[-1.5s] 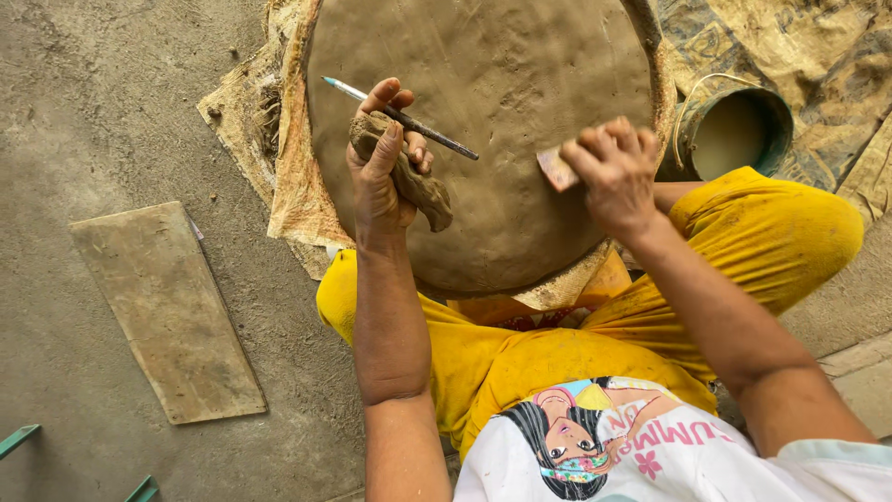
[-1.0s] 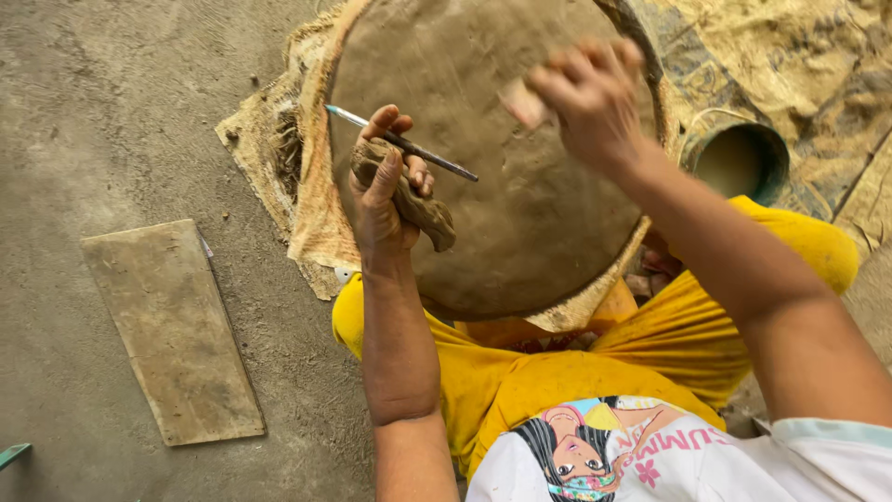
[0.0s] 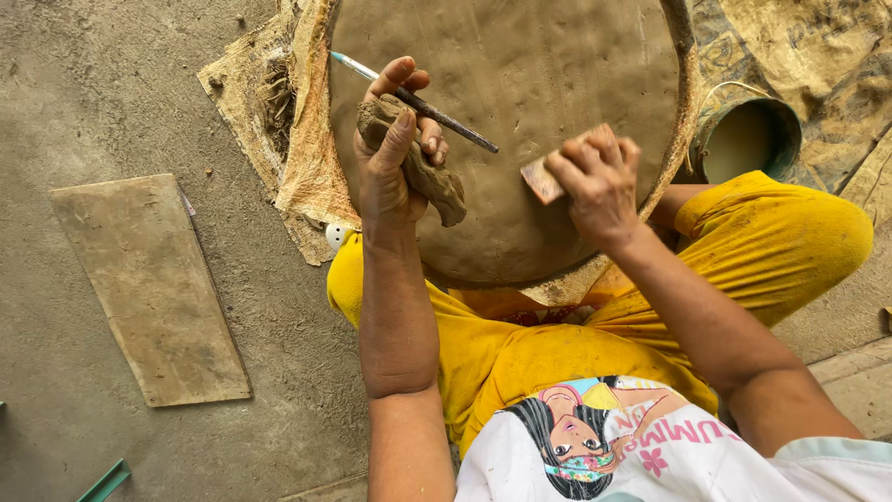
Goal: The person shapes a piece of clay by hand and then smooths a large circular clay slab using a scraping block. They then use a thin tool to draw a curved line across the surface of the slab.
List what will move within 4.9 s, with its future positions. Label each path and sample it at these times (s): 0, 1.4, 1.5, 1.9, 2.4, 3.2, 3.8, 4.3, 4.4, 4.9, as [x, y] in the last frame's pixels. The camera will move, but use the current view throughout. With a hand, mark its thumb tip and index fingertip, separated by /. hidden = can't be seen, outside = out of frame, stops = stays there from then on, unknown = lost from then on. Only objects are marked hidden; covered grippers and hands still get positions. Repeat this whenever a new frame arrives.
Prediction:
elongated lump of clay: [414, 162] [412, 158] [411, 160] [403, 160] [398, 150] [329, 187] [333, 192] [359, 176] [364, 172] [388, 162]
orange scraping block: [555, 174] [613, 118] [612, 156] [596, 167] [534, 34] [419, 210] [585, 247] [555, 234] [601, 219] [639, 96]
thin blue-tipped tool: [414, 102] [411, 96] [410, 99] [401, 97] [395, 85] [308, 125] [315, 137] [349, 114] [355, 113] [384, 100]
left hand: [408, 116]/[400, 66] [405, 109]/[395, 62] [403, 111]/[392, 63] [391, 110]/[384, 62] [386, 101]/[377, 52] [298, 139]/[280, 94] [303, 151]/[287, 108] [333, 131]/[319, 84] [340, 126]/[328, 79] [369, 123]/[361, 68]
right hand: [563, 168]/[551, 159] [631, 107]/[617, 104] [626, 148]/[613, 142] [604, 164]/[595, 146] [569, 46]/[540, 42] [425, 259]/[398, 241] [591, 289]/[549, 277] [558, 272]/[530, 265] [590, 226]/[578, 222] [659, 104]/[644, 89]

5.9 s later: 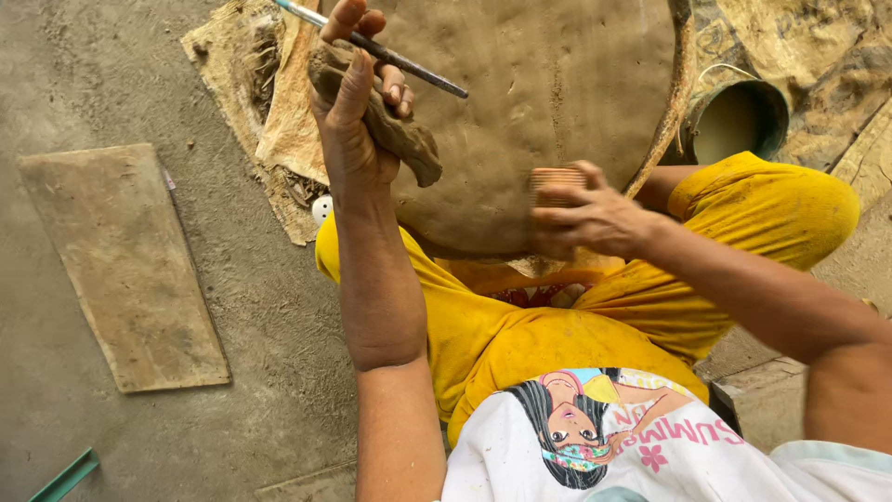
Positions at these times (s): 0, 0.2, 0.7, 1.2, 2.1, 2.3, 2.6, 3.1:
elongated lump of clay: [381, 119] [382, 113] [356, 94] [337, 95] [373, 89] [371, 85] [375, 76] [381, 78]
orange scraping block: [556, 204] [637, 186] [645, 191] [450, 164] outside [570, 41] [571, 153] outside
thin blue-tipped tool: [371, 47] [375, 44] [345, 19] [318, 21] [361, 12] [360, 7] [365, 2] [372, 0]
left hand: [361, 62]/[351, 12] [364, 58]/[353, 5] [328, 47]/outside [274, 51]/outside [325, 37]/outside [323, 33]/outside [329, 30]/outside [338, 26]/outside
right hand: [574, 240]/[544, 245] [647, 214]/[614, 216] [656, 223]/[622, 232] [460, 195]/[426, 189] outside [590, 41]/[574, 29] [586, 155]/[573, 134] outside

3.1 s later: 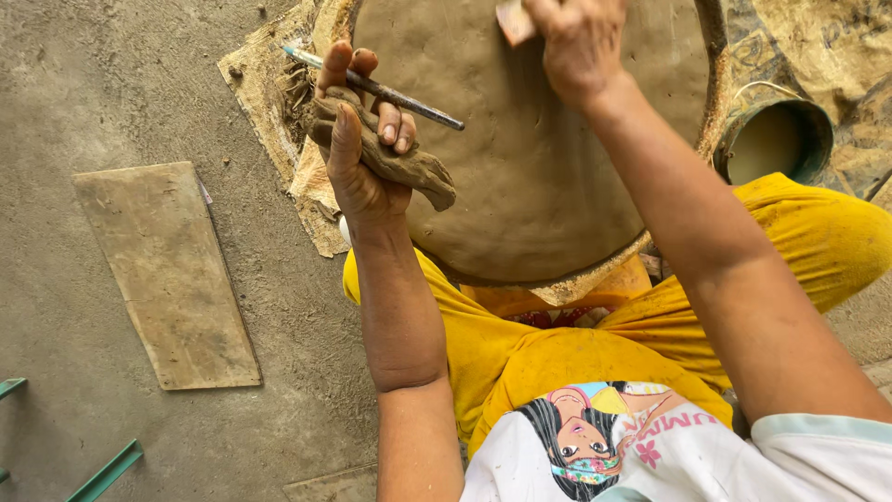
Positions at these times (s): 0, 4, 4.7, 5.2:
elongated lump of clay: [383, 153] [294, 205] [342, 171] [360, 155]
orange scraping block: [527, 18] [390, 162] outside outside
thin blue-tipped tool: [374, 86] [252, 175] [305, 130] [329, 111]
left hand: [341, 116]/[342, 61] [244, 175]/[219, 163] [294, 128]/[269, 113] [325, 108]/[299, 92]
right hand: [561, 19]/[546, 19] [399, 165]/[385, 137] outside outside

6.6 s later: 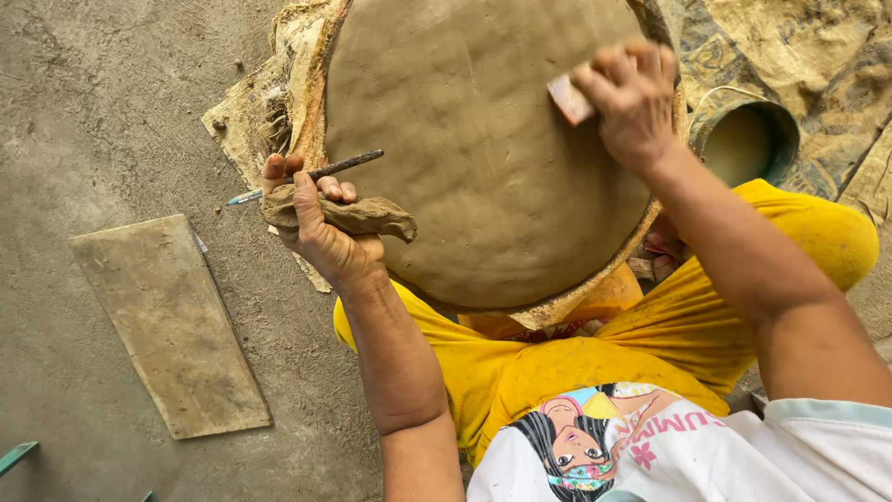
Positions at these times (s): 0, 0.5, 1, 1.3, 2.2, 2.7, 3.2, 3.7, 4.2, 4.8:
elongated lump of clay: [339, 215] [341, 216] [334, 209] [338, 214] [328, 210] [324, 211] [313, 205] [306, 225] [287, 241] [288, 245]
orange scraping block: [581, 95] [563, 170] [507, 36] [546, 212] [445, 71] [503, 260] [402, 22] [487, 314] [376, 9] [419, 265]
thin blue-tipped tool: [305, 177] [305, 177] [297, 174] [301, 181] [289, 177] [283, 182] [267, 177] [264, 199] [245, 221] [244, 225]
left hand: [299, 175]/[275, 161] [301, 176]/[277, 161] [295, 176]/[268, 160] [302, 178]/[276, 163] [286, 173]/[259, 159] [281, 178]/[254, 166] [262, 180]/[235, 170] [256, 200]/[231, 191] [240, 219]/[214, 212] [242, 218]/[214, 211]
right hand: [594, 80]/[585, 82] [569, 165]/[560, 148] [533, 32]/[520, 40] [554, 209]/[541, 192] [467, 68]/[446, 55] [520, 260]/[498, 237] [425, 20]/[414, 11] [493, 315]/[472, 290] [410, 8]/[395, 7] [430, 279]/[406, 250]

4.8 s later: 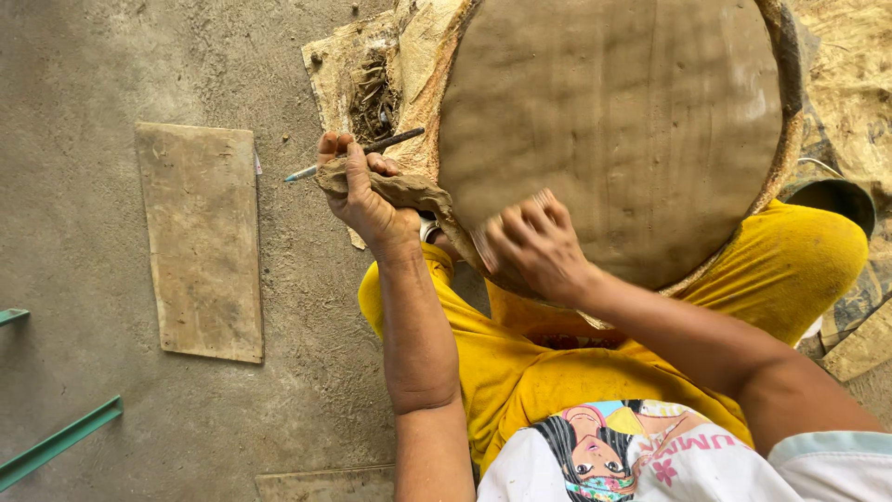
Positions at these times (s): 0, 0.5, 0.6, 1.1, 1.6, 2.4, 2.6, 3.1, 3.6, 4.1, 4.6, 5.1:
elongated lump of clay: [386, 187] [380, 184] [381, 182] [396, 183] [447, 151] [458, 147] [456, 141] [452, 144] [423, 245] [466, 320] [560, 439] outside
orange scraping block: [498, 244] [490, 18] [459, 92] [647, 292] outside [685, 82] outside [630, 248] outside [671, 290] [785, 209] [785, 209]
thin blue-tipped tool: [354, 155] [348, 154] [350, 149] [370, 147] [427, 107] [439, 104] [437, 99] [435, 105] [410, 201] [461, 275] [594, 386] [656, 434]
left hand: [355, 147]/[331, 133] [349, 147]/[325, 134] [348, 143]/[325, 130] [357, 138]/[339, 125] [421, 97]/[403, 80] [438, 93]/[419, 75] [437, 88]/[415, 70] [436, 92]/[417, 74] [408, 196]/[392, 173] [459, 299]/[434, 243] [541, 470]/[562, 336] outside/[689, 433]
right hand: [502, 261]/[491, 226] [515, 35]/[498, 25] [476, 84]/[467, 71] [654, 314]/[623, 302] [639, 1]/outside [724, 76]/[715, 71] outside [646, 265]/[654, 240] outside [690, 297]/[713, 285] outside [643, 430]/[647, 399]

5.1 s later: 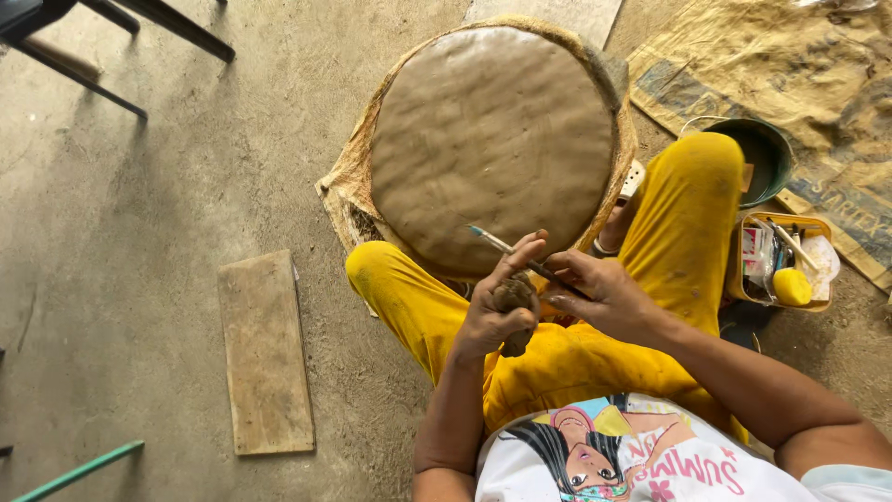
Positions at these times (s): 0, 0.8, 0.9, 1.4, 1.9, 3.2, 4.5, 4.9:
elongated lump of clay: [516, 311] [440, 285] [431, 276] [372, 121] [392, 104] [387, 129] [333, 130] [332, 140]
thin blue-tipped tool: [530, 264] [681, 218] [691, 207] [557, 10] [494, 34] [525, 26] hidden hidden
left hand: [520, 315]/[536, 241] [407, 249]/[413, 249] [404, 243]/[405, 234] [384, 85]/[379, 81] [404, 79]/[401, 77] [373, 99]/[376, 103] [270, 127]/[297, 105] [270, 135]/[298, 115]
right hand: [556, 295]/[545, 265] [702, 229]/[670, 206] [694, 225]/[681, 199] [556, 22]/[547, 11] [514, 22]/[492, 45] [549, 3]/[525, 24] outside outside/[660, 17]

